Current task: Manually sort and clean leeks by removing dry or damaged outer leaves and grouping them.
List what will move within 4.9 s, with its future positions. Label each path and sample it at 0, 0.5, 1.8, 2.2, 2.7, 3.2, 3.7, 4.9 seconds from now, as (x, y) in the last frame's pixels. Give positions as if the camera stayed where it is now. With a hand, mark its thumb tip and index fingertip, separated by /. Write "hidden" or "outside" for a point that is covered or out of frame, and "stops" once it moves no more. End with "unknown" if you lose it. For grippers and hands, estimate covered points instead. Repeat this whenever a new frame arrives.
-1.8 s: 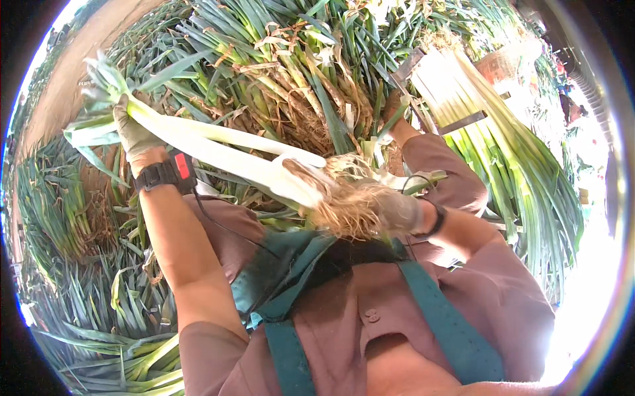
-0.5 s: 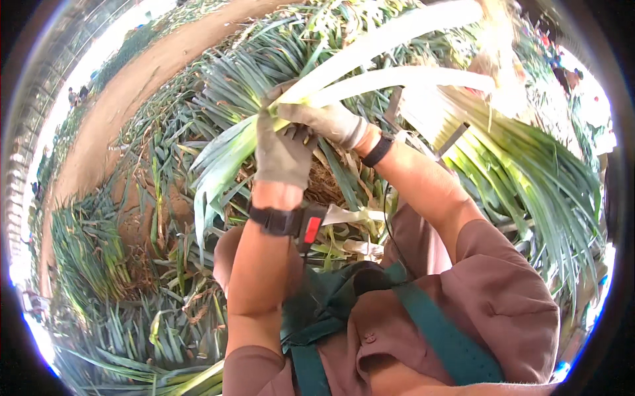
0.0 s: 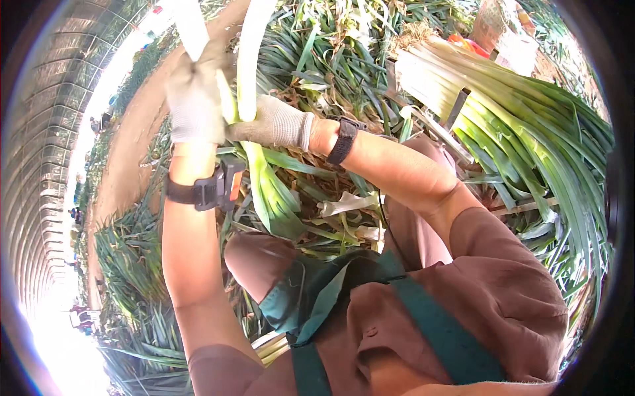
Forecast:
peeled leek: (206, 57) (125, 151) (120, 188) (240, 23) hidden (523, 80) (507, 60) (507, 60)
peeled leek: (247, 94) (287, 61) (138, 164) outside outside (522, 89) (513, 72) (507, 87)
left hand: (203, 45)/(208, 53) (51, 80)/(73, 63) unknown
right hand: (227, 129)/(233, 125) (235, 60)/(238, 62) (202, 217)/(192, 153) (243, 47)/outside unknown

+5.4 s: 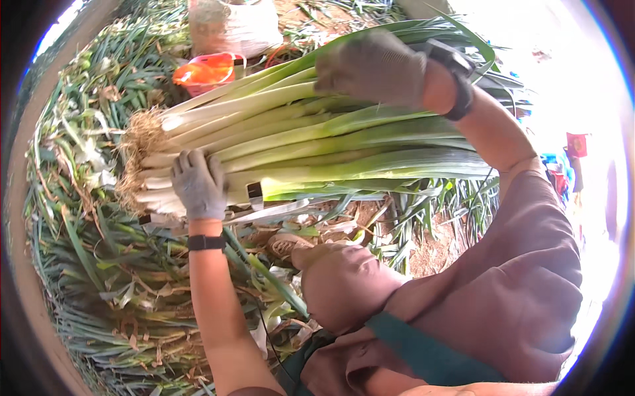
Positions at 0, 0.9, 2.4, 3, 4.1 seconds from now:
stack of cleaned leeks: (308, 134) (308, 134) (350, 136) (345, 140) (305, 141)
left hand: (214, 154)/(204, 154) (213, 153)/(204, 153) (195, 146)/(187, 139) (182, 148)/(178, 137) outside/(148, 378)
right hand: (333, 99)/(333, 83) (342, 98)/(329, 78) (432, 177)/(441, 137) (425, 139)/(441, 122) (384, 305)/(356, 308)

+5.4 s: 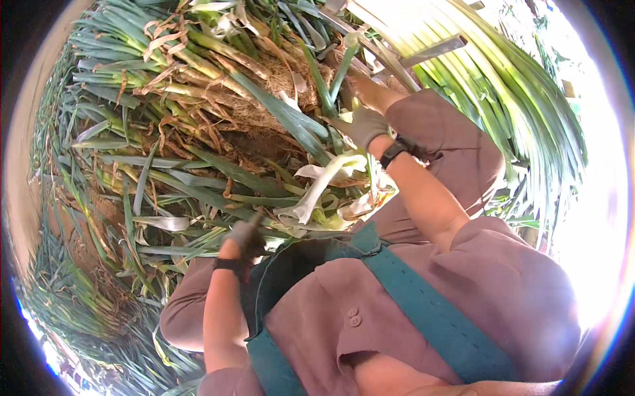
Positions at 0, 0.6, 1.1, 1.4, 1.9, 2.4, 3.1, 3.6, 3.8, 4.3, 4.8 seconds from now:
bunch of loose leek leaves: (268, 198) (288, 190) (286, 196) (268, 189) (157, 28) hidden hidden hidden hidden hidden hidden
leek with short broken leaves: hidden hidden hidden hidden hidden hidden (207, 171) (150, 153) (142, 147) (141, 232) (202, 212)
left hand: (265, 220)/(255, 222) (304, 213)/(291, 213) (299, 215)/(290, 215) (280, 203)/(273, 201) (113, 24)/(103, 21) (57, 137)/(62, 125) (89, 268)/(95, 246) (91, 271)/(95, 254) (90, 259)/(95, 245) (108, 239)/(113, 217) (213, 214)/(225, 209)
right hand: (322, 128)/(343, 119) (316, 192)/(312, 182) (325, 192)/(329, 195) (300, 192)/(300, 198) outside (160, 40)/(166, 28) (231, 191)/(240, 185) (171, 179)/(177, 173) (210, 180)/(208, 160) (263, 235)/(250, 200) (246, 210)/(243, 195)

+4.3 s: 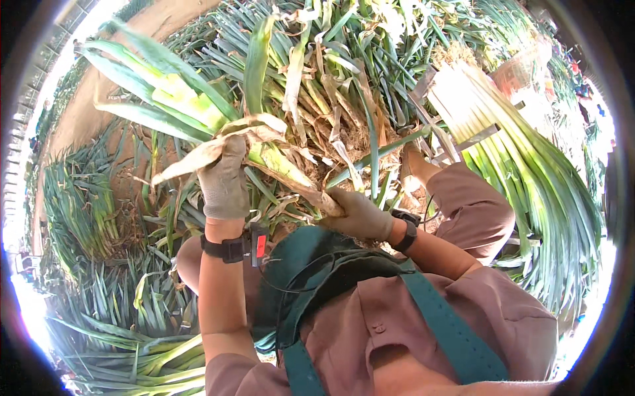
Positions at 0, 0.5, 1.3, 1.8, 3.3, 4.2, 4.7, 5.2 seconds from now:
leek with short broken leaves: (253, 150) (294, 171) (302, 185) (279, 144) (290, 175) (285, 184) (291, 181) (287, 174)
left hand: (238, 131)/(249, 125) (300, 179)/(308, 182) (300, 191)/(298, 177) (271, 147)/(263, 141) (270, 146)/(274, 144) (259, 186)/(272, 147) (264, 173)/(266, 138) (247, 120)/(266, 132)
right hand: (322, 217)/(323, 191) (321, 190)/(324, 180) (398, 200)/(402, 168) (320, 205)/(324, 190) (323, 187)/(337, 171) (311, 196)/(309, 194) (388, 204)/(389, 197) (313, 206)/(317, 218)

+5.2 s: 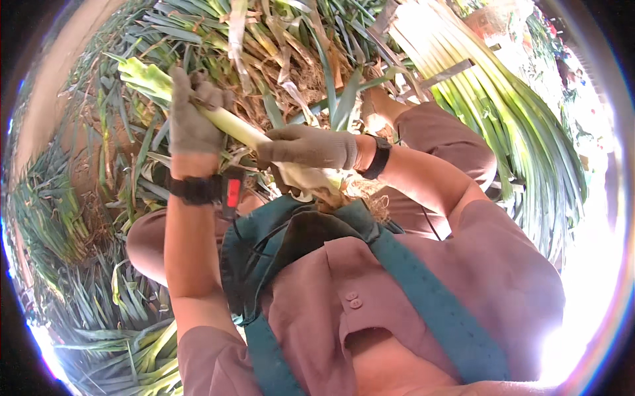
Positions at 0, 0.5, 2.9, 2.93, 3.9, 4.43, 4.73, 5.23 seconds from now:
leek with short broken leaves: (223, 121) (150, 121) (146, 201) stops
thick leek with fanned leaves: hidden hidden (190, 98) (189, 99) (214, 58) (214, 123) (169, 148) (159, 149)
left hand: (175, 71)/(200, 80) (100, 86)/(109, 92) (109, 144)/(125, 147) (114, 140)/(132, 145) (234, 144)/(242, 156) (189, 95)/(186, 84) (131, 125)/(132, 123) (103, 138)/(112, 128)
right hand: (258, 153)/(268, 167) (204, 119)/(204, 170) (233, 117)/(242, 108) (239, 121)/(247, 111) (317, 138)/(300, 128) (202, 125)/(216, 106) (258, 104)/(259, 101) (272, 167)/(263, 133)

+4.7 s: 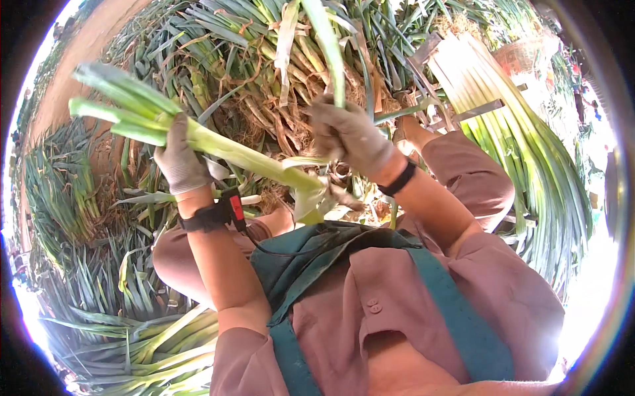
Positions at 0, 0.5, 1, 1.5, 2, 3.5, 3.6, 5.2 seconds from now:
thick leek with fanned leaves: (213, 144) (208, 142) (207, 90) (252, 33) (200, 69) (195, 139) (193, 146) (197, 216)
left hand: (178, 113)/(177, 111) (148, 119)/(157, 111) (220, 99)/(233, 105) (302, 202)/(300, 194) (133, 22)/(164, 27) (88, 95)/(98, 105) (82, 108)/(91, 118) (162, 206)/(162, 203)
right hand: (316, 117)/(314, 114) (320, 180)/(312, 145) (305, 165)/(314, 137) (368, 130)/(327, 96) (330, 86)/(278, 117) (282, 165)/(289, 192) (296, 177)/(308, 200) (249, 101)/(263, 100)

